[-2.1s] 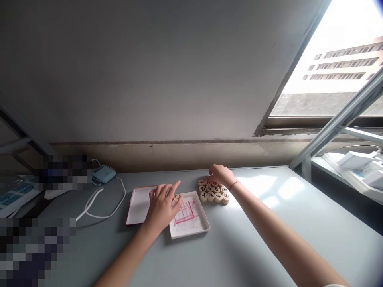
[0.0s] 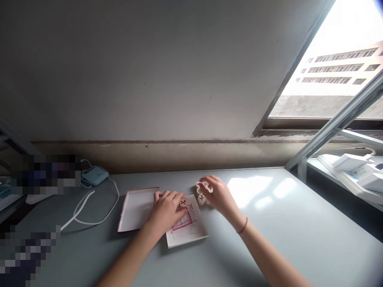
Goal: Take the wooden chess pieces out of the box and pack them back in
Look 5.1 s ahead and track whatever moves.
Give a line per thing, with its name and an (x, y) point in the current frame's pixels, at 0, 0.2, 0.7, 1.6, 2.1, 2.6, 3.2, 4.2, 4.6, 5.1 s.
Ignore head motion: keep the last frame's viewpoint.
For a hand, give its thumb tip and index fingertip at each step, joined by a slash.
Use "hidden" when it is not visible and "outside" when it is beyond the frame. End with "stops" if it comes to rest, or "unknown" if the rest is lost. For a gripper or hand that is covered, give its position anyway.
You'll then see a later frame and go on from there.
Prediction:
round wooden chess piece: (217, 175) (217, 174) (210, 176) (201, 194) (190, 200) stops
round wooden chess piece: hidden hidden hidden hidden (199, 184) (196, 182) (193, 180) (182, 206) (167, 213) hidden
left hand: (183, 207)/(185, 198) (183, 205)/(186, 200) (188, 203)/(191, 187) (190, 203)/(193, 203) (166, 209)/(169, 200) (168, 208)/(170, 197) (162, 208)/(165, 199) (168, 220)/(174, 217) (158, 211)/(168, 209) (166, 214)/(173, 211)
right hand: (202, 184)/(199, 183) (215, 174)/(217, 176) (207, 178)/(206, 179) (200, 198)/(197, 195) (193, 205)/(190, 204) (196, 183)/(196, 181) (192, 185)/(189, 182) (184, 211)/(177, 204) (174, 218)/(171, 219) (195, 186)/(194, 184)

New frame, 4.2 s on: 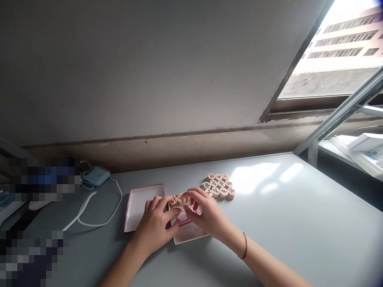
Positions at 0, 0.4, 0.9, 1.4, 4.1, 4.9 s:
round wooden chess piece: (187, 202) (173, 209) hidden hidden (175, 208) (175, 208)
round wooden chess piece: (211, 176) (211, 176) (210, 175) (208, 174) (184, 207) (184, 207)
left hand: (174, 217)/(180, 214) (163, 209)/(173, 206) (171, 212)/(179, 207) (175, 204)/(182, 198) unknown
right hand: (190, 207)/(182, 201) (180, 215)/(177, 216) (200, 180)/(199, 179) (207, 175)/(206, 171) (217, 176)/(217, 174) (217, 178)/(217, 178)

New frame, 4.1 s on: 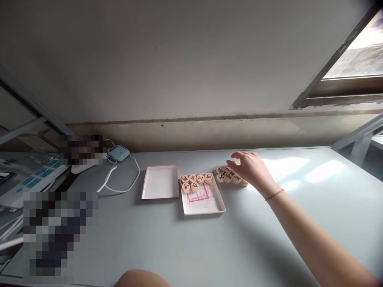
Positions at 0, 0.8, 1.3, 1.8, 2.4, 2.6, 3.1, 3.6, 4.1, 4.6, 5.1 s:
round wooden chess piece: hidden (232, 161) (214, 178) (209, 178) (213, 184) (212, 185) (203, 186) stops
right hand: (231, 162)/(232, 160) (231, 164)/(231, 164) (216, 176)/(211, 174) (213, 178)/(210, 178) (213, 184)/(212, 181) (212, 186)/(210, 184) (208, 187)/(205, 190) (208, 189)/(203, 189) (224, 170)/(223, 170) (234, 163)/(237, 165) (237, 165)/(239, 165)

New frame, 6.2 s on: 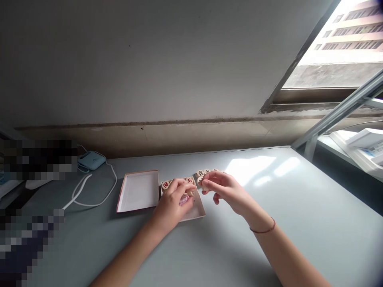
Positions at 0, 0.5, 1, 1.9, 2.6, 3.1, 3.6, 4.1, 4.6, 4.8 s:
round wooden chess piece: (205, 184) (203, 188) (193, 190) stops
round wooden chess piece: (200, 173) (200, 173) (200, 173) hidden (199, 171) (201, 172) (181, 188) (185, 192) (172, 207) (171, 205)
left hand: (192, 197)/(197, 193) (191, 195)/(192, 193) (178, 194)/(184, 190) (167, 197)/(175, 186) (172, 197)/(173, 181) (171, 197)/(174, 185) (180, 197)/(182, 182) (170, 211)/(177, 211) (159, 193)/(164, 195) (160, 193)/(166, 194)
right hand: (203, 182)/(205, 186) (201, 192)/(199, 189) (196, 191)/(194, 195) (202, 172)/(201, 174) (199, 175)/(197, 173) (200, 174)/(198, 172) (180, 191)/(181, 188) (185, 197)/(183, 193) (177, 210)/(175, 212) (177, 208)/(174, 210)

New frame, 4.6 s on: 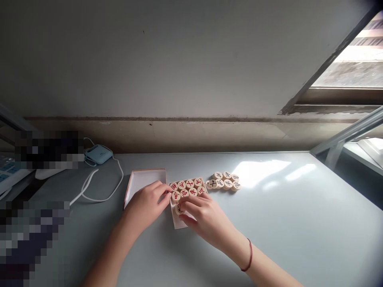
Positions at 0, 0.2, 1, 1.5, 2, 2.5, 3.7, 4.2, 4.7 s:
round wooden chess piece: (218, 175) (218, 175) (218, 175) (218, 175) (215, 170) (191, 194) (186, 205) stops
left hand: (167, 193)/(172, 196) (168, 194)/(173, 194) (168, 194)/(173, 196) (169, 195)/(174, 197) (170, 195)/(175, 198) (194, 204)/(197, 187) (176, 207)/(177, 204) (180, 210)/(181, 201) (188, 204)/(189, 186)
right hand: (186, 212)/(183, 215) (185, 211)/(182, 212) (215, 191)/(207, 184) (217, 180)/(213, 176) (214, 175)/(213, 172) (191, 197)/(192, 195) (189, 208)/(186, 209) (223, 173)/(224, 174) (221, 172)/(220, 172)

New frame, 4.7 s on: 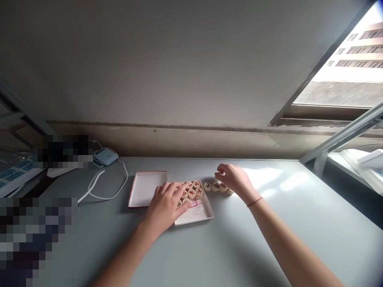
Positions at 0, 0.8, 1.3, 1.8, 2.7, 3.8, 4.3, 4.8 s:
round wooden chess piece: (220, 175) (212, 186) (197, 200) (196, 199) stops
round wooden chess piece: (231, 180) (231, 180) (231, 180) (231, 180) (223, 174) (210, 195) (203, 199) (202, 194)
left hand: (188, 202)/(189, 186) (195, 205)/(200, 206) (187, 204)/(189, 199) (185, 206)/(186, 201) (196, 205)/(193, 199) (200, 204)/(201, 205) (184, 222)/(182, 222) (180, 207)/(180, 217)
right hand: (218, 175)/(218, 175) (211, 188)/(210, 186) (197, 205)/(196, 208) (199, 198)/(199, 199) (220, 171)/(222, 179) (211, 199)/(207, 195) (208, 202)/(205, 206) (214, 190)/(203, 182)

